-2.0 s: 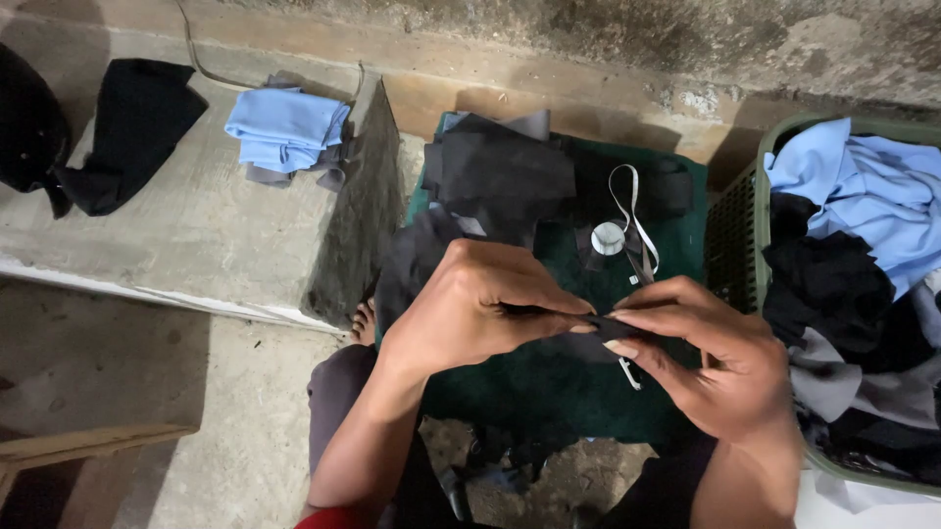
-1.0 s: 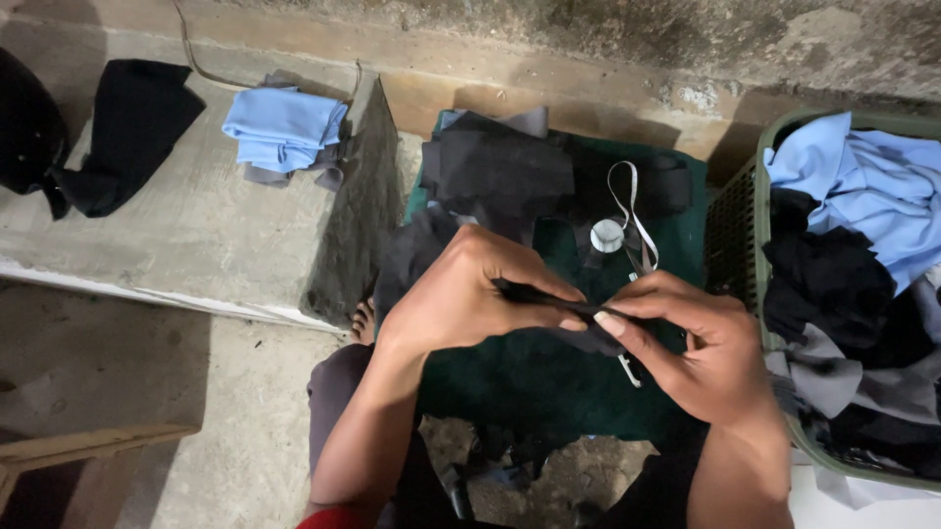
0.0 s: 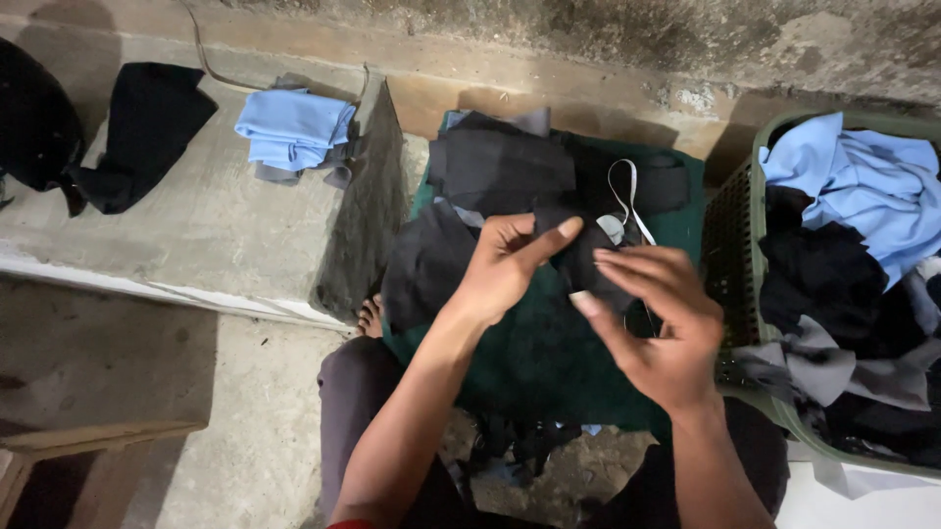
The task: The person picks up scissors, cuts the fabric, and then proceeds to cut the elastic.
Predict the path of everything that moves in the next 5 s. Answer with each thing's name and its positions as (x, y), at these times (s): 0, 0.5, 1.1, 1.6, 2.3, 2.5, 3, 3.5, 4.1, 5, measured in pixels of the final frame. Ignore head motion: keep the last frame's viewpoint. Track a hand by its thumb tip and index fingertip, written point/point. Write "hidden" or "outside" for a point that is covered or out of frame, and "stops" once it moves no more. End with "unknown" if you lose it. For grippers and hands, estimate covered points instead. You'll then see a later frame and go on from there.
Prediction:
black-handled scissors: (640, 312) (649, 287) (649, 292) (667, 296) (639, 383) (629, 393) (625, 377) stops
dark grey fabric piece: (584, 260) (563, 251) (555, 261) (551, 254) (536, 252) (530, 257) (536, 275) (548, 277) stops
left hand: (580, 225)/(581, 242) (533, 239)/(536, 254) (525, 258)/(529, 266) (521, 264)/(518, 269) (526, 288)/(507, 279) (523, 299)/(517, 269) (527, 322)/(531, 300) (543, 333)/(520, 319) (546, 342)/(532, 324) (546, 341)/(523, 327)
right hand: (578, 294)/(596, 270) (653, 307)/(668, 297) (636, 315)/(671, 281) (655, 321)/(690, 290) (645, 403)/(596, 338) (620, 406)/(575, 381) (610, 391)/(607, 408) (609, 394)/(610, 404) (612, 395)/(615, 407) (612, 392)/(617, 411)

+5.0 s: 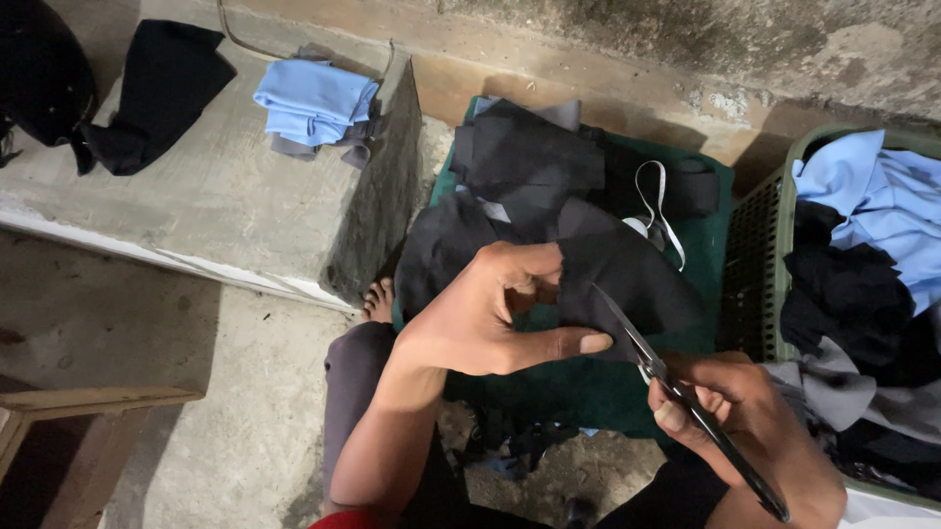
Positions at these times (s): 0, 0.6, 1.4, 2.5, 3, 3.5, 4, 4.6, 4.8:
dark grey fabric piece: (620, 281) (621, 281) (623, 280) (624, 280) (623, 279) (623, 277) (631, 295) (634, 306) (635, 307)
left hand: (606, 344)/(582, 328) (603, 347)/(594, 327) (607, 344)/(599, 327) (604, 346)/(570, 331) (608, 348)/(609, 327) (604, 347)/(612, 322) (610, 361)/(627, 332) (608, 369)/(603, 346) (607, 373)/(617, 345)
right hand: (652, 399)/(651, 418) (655, 406)/(647, 412) (648, 399)/(650, 416) (640, 414)/(625, 380) (637, 410)/(622, 384) (683, 439)/(623, 364) (680, 436)/(688, 422) (663, 436)/(700, 421) (657, 423)/(654, 414)

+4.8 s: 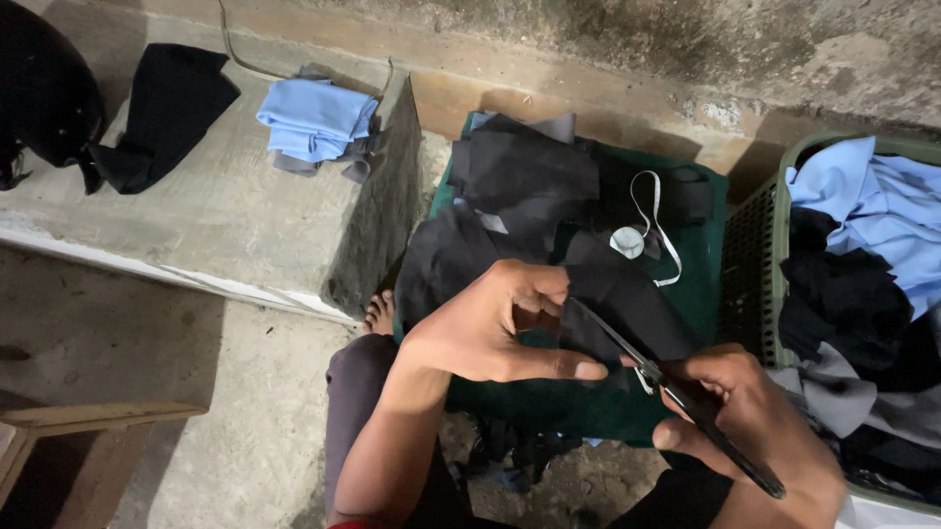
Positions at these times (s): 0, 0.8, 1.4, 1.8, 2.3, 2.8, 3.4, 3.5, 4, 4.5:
left hand: (598, 376)/(607, 349) (599, 376)/(616, 350) (597, 378)/(616, 353) (594, 378)/(612, 347) (588, 380)/(614, 345) (590, 385)/(603, 354) stops
right hand: (652, 427)/(650, 419) (634, 410)/(650, 398) (631, 409)/(624, 375) (634, 423)/(609, 370) (674, 446)/(662, 418) (663, 432)/(679, 417) (649, 426)/(690, 422) (647, 423)/(693, 418) (633, 409)/(628, 382) (630, 401)/(706, 405)

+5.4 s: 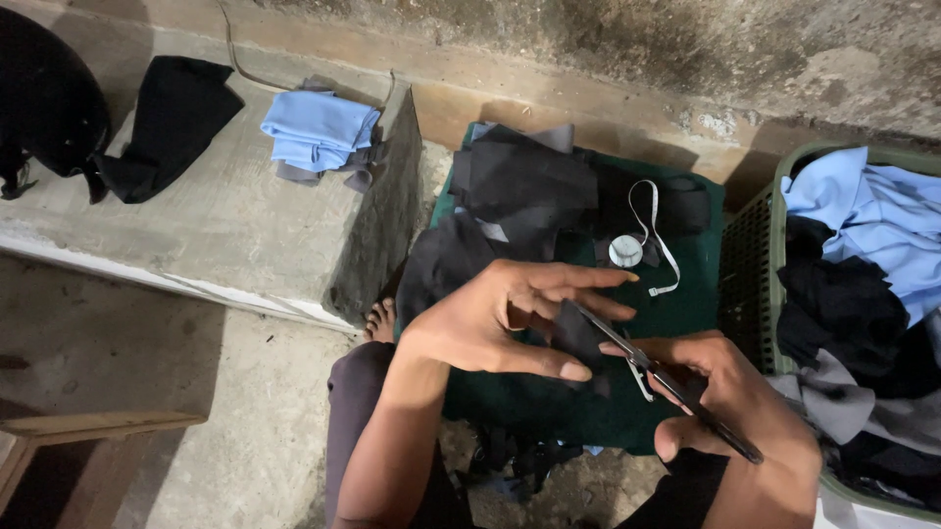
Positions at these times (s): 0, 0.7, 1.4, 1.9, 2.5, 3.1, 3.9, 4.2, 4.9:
black-handled scissors: (657, 373) (694, 272) (679, 268) stops
dark grey fabric piece: (585, 320) (585, 320) (580, 292) (596, 308) (674, 367) (603, 358) (606, 367) (610, 369) (589, 387)
small dark fabric offcut: (582, 364) (542, 413) hidden hidden hidden hidden hidden hidden hidden
left hand: (581, 380)/(629, 276) (546, 432)/(559, 407) (542, 402)/(549, 392) (564, 402)/(565, 378) (621, 314)/(609, 300) (556, 289)/(574, 262) (618, 315)/(606, 322) (608, 306)/(605, 275) (567, 294)/(562, 257)
right hand: (660, 427)/(598, 344) (674, 285)/(697, 275) (577, 294)/(581, 264) (612, 264)/(610, 257) (677, 230)/(672, 231) (646, 334)/(665, 270) (636, 340)/(663, 263) (653, 330)/(652, 297) (700, 282)/(677, 307)

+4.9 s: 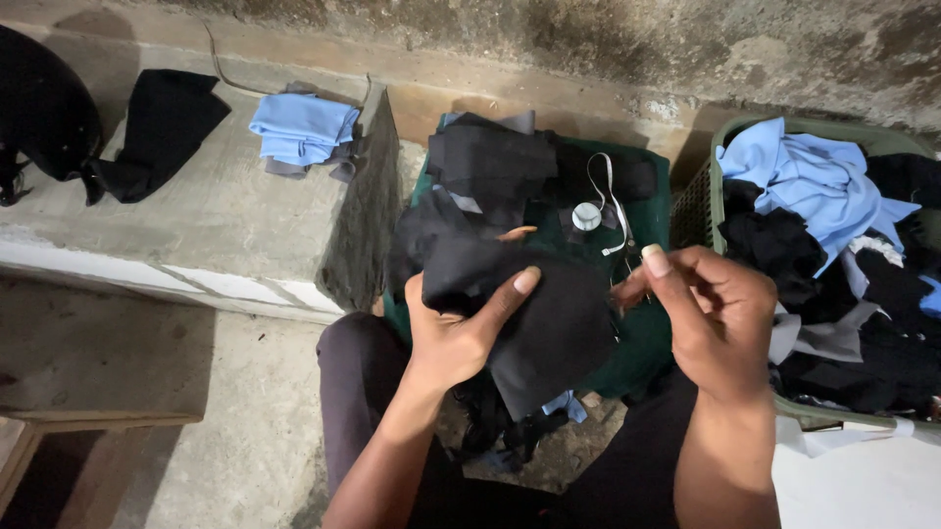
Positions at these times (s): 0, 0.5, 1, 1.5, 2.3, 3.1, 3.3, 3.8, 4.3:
dark grey fabric piece: (532, 316) (511, 306) (517, 289) (557, 343) (574, 300) (574, 301) (577, 293) (572, 306) (571, 308)
left hand: (531, 273)/(524, 240) (502, 255)/(494, 242) (483, 261)/(477, 242) (568, 334)/(570, 289) (602, 287)/(535, 312) (612, 289)/(535, 303) (611, 294)/(540, 308) stops
right hand: (647, 255)/(631, 281) (606, 327)/(604, 314) (615, 290)/(604, 302) (595, 293)/(587, 301) (655, 290)/(635, 268) (651, 283)/(641, 281) (661, 277)/(645, 276) (647, 300)/(640, 289) (656, 294)/(644, 289)

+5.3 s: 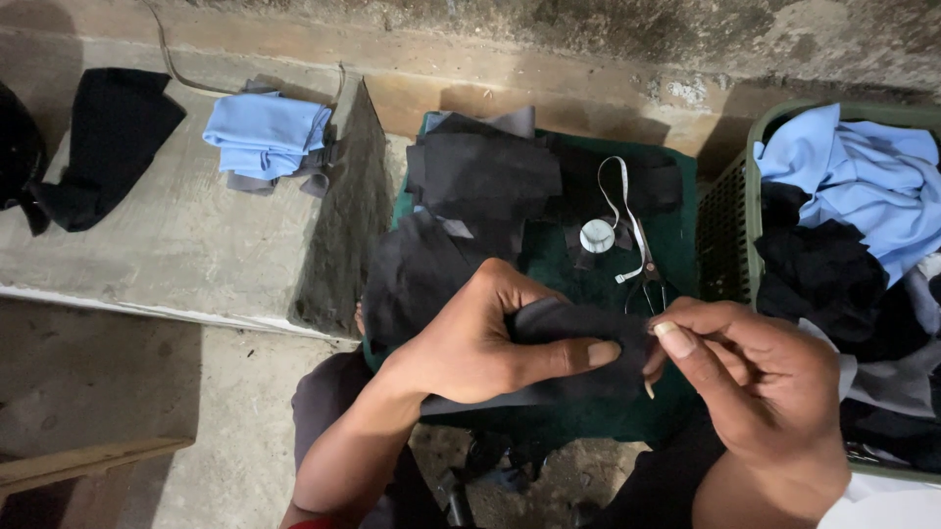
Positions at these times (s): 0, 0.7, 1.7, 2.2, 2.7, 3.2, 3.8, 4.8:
left hand: (609, 353)/(542, 373) (615, 358)/(524, 370) (609, 349)/(519, 358) (608, 352)/(544, 367) (608, 348)/(526, 362) (612, 344)/(568, 364) (607, 348)/(567, 364) (609, 340)/(581, 355)
right hand: (667, 337)/(657, 327) (651, 330)/(644, 317) (662, 338)/(653, 331) (690, 319)/(672, 297) (695, 296)/(700, 290) (652, 345)/(642, 337) (688, 307)/(672, 314) (654, 340)/(646, 332)

